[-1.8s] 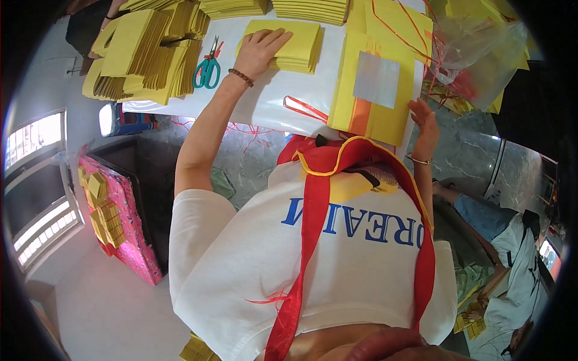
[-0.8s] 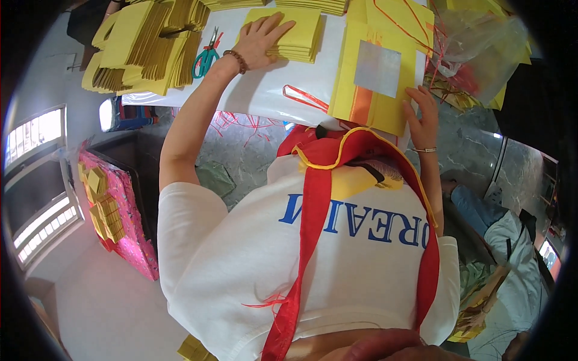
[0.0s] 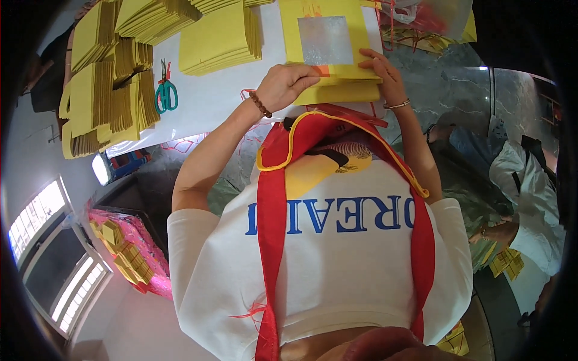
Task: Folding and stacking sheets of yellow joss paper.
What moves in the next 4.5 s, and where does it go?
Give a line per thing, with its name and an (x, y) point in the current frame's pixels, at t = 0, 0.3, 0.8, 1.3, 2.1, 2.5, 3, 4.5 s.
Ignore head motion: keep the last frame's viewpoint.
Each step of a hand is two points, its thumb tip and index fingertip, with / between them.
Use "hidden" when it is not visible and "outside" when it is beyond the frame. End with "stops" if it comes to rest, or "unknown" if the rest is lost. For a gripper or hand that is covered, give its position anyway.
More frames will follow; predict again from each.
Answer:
yellow joss paper sheet with silver foil: (326, 43) (325, 42) (325, 40) (325, 40) (334, 62) (328, 55) (329, 57) (326, 48)
left hand: (315, 80)/(314, 78) (313, 75)/(312, 76) (309, 70)/(310, 73) (311, 73)/(312, 73) (294, 78)/(295, 74) (296, 69)/(281, 45) (297, 68)/(275, 40) (339, 85)/(345, 57)
right hand: (376, 61)/(361, 64) (375, 59)/(362, 54) (391, 68)/(361, 60) (363, 74)/(361, 61) (361, 86)/(357, 75) (359, 75)/(359, 55) (359, 70)/(359, 58) (365, 76)/(358, 60)

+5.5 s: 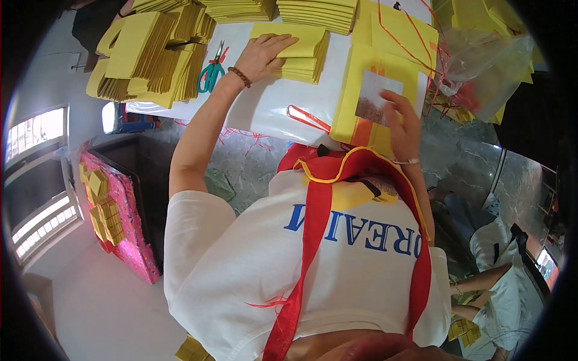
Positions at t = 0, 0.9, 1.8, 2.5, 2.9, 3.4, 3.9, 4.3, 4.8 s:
yellow joss paper sheet with silver foil: (377, 99) (377, 99) (377, 99) (379, 101) (380, 101) (379, 99) (378, 99) (380, 98) (378, 116)
left hand: (281, 61)/(294, 39) (296, 77)/(300, 46) (325, 72)/(326, 48) (348, 139)/(358, 127) (354, 124)/(352, 121) (353, 118)/(351, 119) (353, 119)/(349, 120) (353, 124)/(353, 119) (334, 121)/(357, 116)
right hand: (385, 106)/(383, 93) (305, 67)/(326, 44) (427, 114)/(432, 102) (391, 129)/(390, 120) (417, 120)/(398, 115) (425, 119)/(398, 112) (430, 121)/(398, 111) (396, 127)/(397, 112) (397, 142)/(400, 129)

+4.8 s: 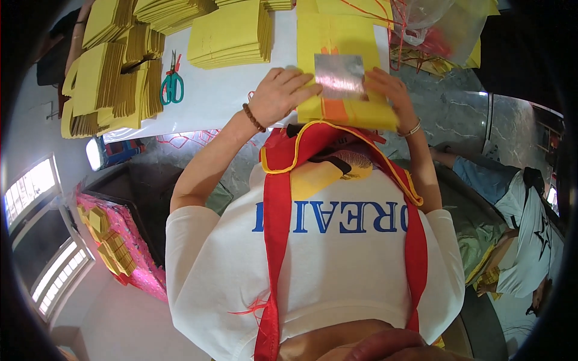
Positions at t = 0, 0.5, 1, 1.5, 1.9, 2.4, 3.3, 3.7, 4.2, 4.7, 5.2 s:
yellow joss paper sheet with silver foil: (340, 79) (340, 64) (336, 64) (338, 65) (339, 65) (337, 60) (232, 30) (229, 33) (225, 29) (226, 23) (226, 23)
left hand: (296, 96)/(318, 84) (308, 71)/(301, 76) (306, 69)/(296, 56) (348, 90)/(355, 62) (342, 99)/(349, 66) (334, 81)/(343, 61) (215, 52)/(233, 28) (226, 61)/(237, 32) (222, 57)/(233, 22) (319, 104)/(325, 92) (318, 86)/(316, 86)
right hand: (369, 100)/(368, 86) (364, 84)/(367, 68) (365, 77)/(367, 65) (366, 79)/(369, 66) (343, 101)/(355, 74) (353, 67)/(360, 48) (269, 59)/(261, 39) (266, 68)/(259, 52) (363, 50)/(362, 34) (371, 74)/(361, 73) (388, 64)/(361, 72)

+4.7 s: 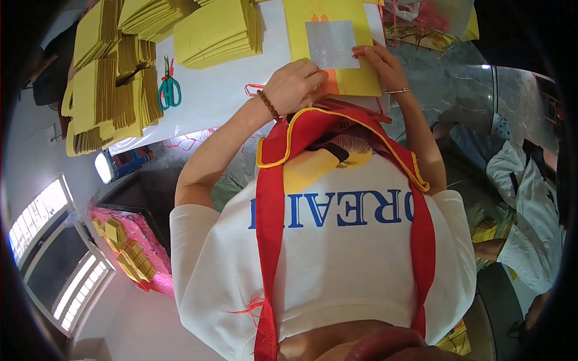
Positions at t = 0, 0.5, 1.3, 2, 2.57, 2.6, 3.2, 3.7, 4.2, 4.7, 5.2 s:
left hand: (317, 90)/(322, 78) (314, 71)/(312, 72) (311, 72)/(313, 74) (326, 105)/(345, 82) (330, 91)/(334, 79) (330, 89)/(331, 79) (324, 72)/(324, 72) (323, 71)/(330, 64) (326, 98)/(338, 78) (326, 76)/(325, 56) (302, 74)/(315, 62)
right hand: (366, 53)/(356, 54) (382, 41)/(356, 53) (367, 74)/(356, 51) (366, 69)/(356, 53) (367, 62)/(356, 52) (366, 62)/(355, 52) (372, 54)/(362, 48) (366, 67)/(358, 50) (368, 64)/(358, 53) (366, 64)/(357, 51) (366, 70)/(362, 54)

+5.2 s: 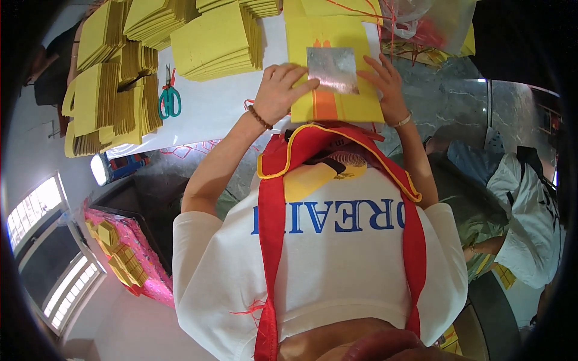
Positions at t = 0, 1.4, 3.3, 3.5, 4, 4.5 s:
yellow joss paper sheet with silver foil: (332, 72) (330, 69) (234, 37) (229, 42) (233, 41) (228, 54)
stack of folded yellow joss paper: (215, 43) (215, 43) (229, 46) (225, 49) (226, 47) (218, 56)
left hand: (300, 91)/(314, 80) (335, 86)/(336, 59) (216, 55)/(200, 30) (211, 54)/(192, 56) (210, 49)/(218, 50) (204, 77)/(184, 45)
right hand: (363, 89)/(360, 73) (354, 82)/(358, 67) (247, 41)/(260, 24) (250, 44)/(263, 25) (260, 44)/(273, 27) (254, 71)/(285, 23)

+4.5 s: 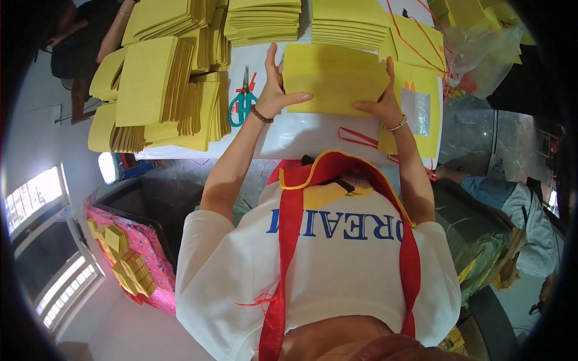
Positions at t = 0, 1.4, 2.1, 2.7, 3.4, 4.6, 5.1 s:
stack of folded yellow joss paper: (332, 79) (386, 79) (375, 81) (370, 84) (354, 73) outside (359, 0)
left hand: (309, 94)/(278, 50) (357, 70)/(349, 44) (357, 68)/(335, 48) (361, 67)/(327, 53) (302, 84)/(289, 70) outside outside
right hand: (356, 102)/(382, 62) (398, 84)/(378, 72) (390, 80)/(369, 70) (387, 85)/(367, 77) (382, 83)/(367, 74) (394, 26)/(376, 22) (380, 25)/(367, 27)

